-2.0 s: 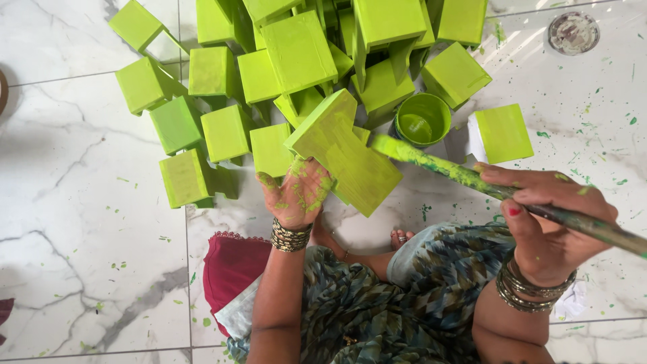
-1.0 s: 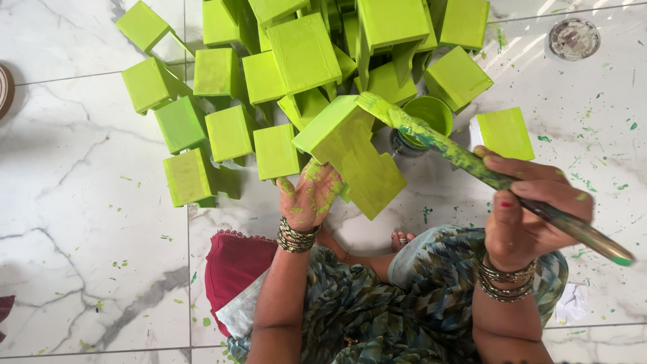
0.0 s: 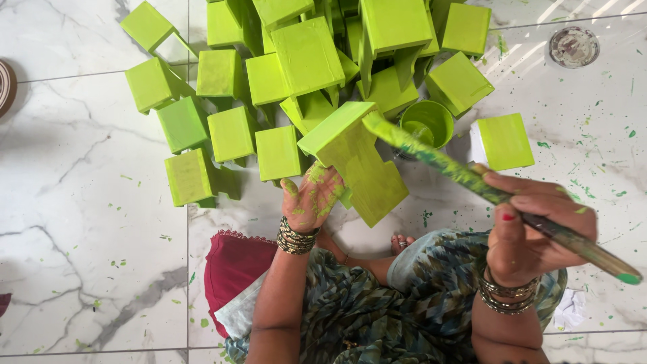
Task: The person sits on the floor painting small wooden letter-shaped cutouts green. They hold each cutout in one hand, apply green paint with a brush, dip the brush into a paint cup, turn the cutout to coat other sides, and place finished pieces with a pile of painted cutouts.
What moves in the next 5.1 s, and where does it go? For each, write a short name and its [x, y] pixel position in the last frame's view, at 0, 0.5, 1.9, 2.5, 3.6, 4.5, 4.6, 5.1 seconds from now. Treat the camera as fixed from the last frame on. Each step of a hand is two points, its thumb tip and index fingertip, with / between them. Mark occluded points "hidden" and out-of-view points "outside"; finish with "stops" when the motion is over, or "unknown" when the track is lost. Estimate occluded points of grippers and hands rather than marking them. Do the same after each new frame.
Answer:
green wooden cutout piece: [353, 161] [357, 162] [362, 165] [364, 165] [365, 162] [359, 166] [359, 164] [363, 169]
long paint-covered paintbrush: [489, 190] [476, 204] [470, 217] [473, 214] [522, 171] [510, 198] [511, 209] [516, 182]
left hand: [280, 182]/[330, 156] [286, 179]/[335, 156] [290, 171]/[347, 154] [295, 174]/[349, 157] [291, 180]/[349, 161] [267, 176]/[334, 156] [267, 175]/[333, 156] [270, 175]/[340, 159]
right hand: [508, 207]/[534, 199] [491, 221]/[514, 210] [486, 239]/[500, 223] [510, 234]/[523, 226] [565, 197]/[580, 197] [551, 214]/[568, 208] [553, 223]/[572, 215] [588, 213]/[604, 209]

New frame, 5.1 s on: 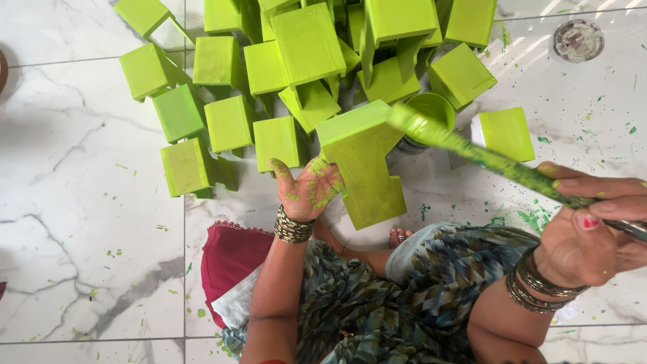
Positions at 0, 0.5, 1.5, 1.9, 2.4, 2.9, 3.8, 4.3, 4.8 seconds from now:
green wooden cutout piece: [362, 160] [361, 157] [359, 158] [360, 155] [363, 156] [369, 160] [378, 184] [369, 173] [359, 170]
long paint-covered paintbrush: [516, 173] [533, 157] [519, 177] [539, 157] [544, 159] [538, 154] [533, 173] [538, 191] [537, 171]
left hand: [268, 164]/[339, 149] [267, 163]/[333, 150] [267, 163]/[334, 153] [273, 161]/[335, 152] [275, 161]/[333, 155] [292, 153]/[347, 139] [320, 164]/[351, 149] [308, 161]/[351, 159] [297, 158]/[344, 155]
right hand: [585, 205]/[602, 201] [620, 198]/[625, 191] [592, 208]/[605, 203] [606, 194]/[615, 191] [606, 199]/[618, 193] [619, 198]/[629, 189] [635, 218]/[635, 207] [633, 236]/[635, 225] [643, 204]/[633, 197]

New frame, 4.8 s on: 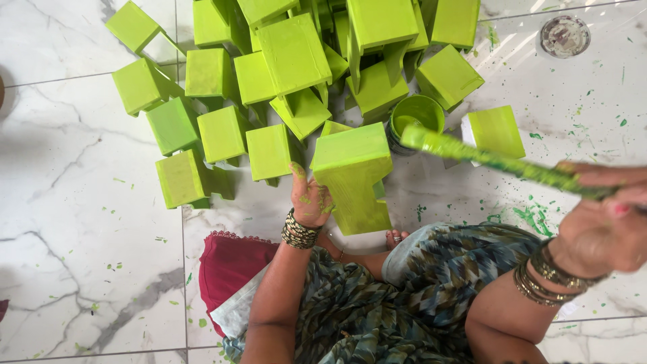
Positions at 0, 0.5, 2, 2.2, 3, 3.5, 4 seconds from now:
green wooden cutout piece: [352, 175] [355, 183] [377, 223] [392, 204] [418, 218] [399, 199] [428, 199]
long paint-covered paintbrush: [521, 170] [526, 150] [566, 139] [546, 146] [533, 142] [521, 146] [557, 158]
left hand: [290, 166]/[336, 160] [281, 174]/[335, 161] [331, 195]/[359, 180] [337, 206]/[365, 192] [347, 199]/[408, 197] [341, 190]/[392, 183] [361, 208]/[412, 187]
right hand: [622, 199]/[612, 193] [591, 149]/[596, 145] [601, 185]/[590, 177] [592, 180]/[579, 170] [586, 185]/[574, 177] [581, 179]/[565, 175] [604, 183]/[589, 179]

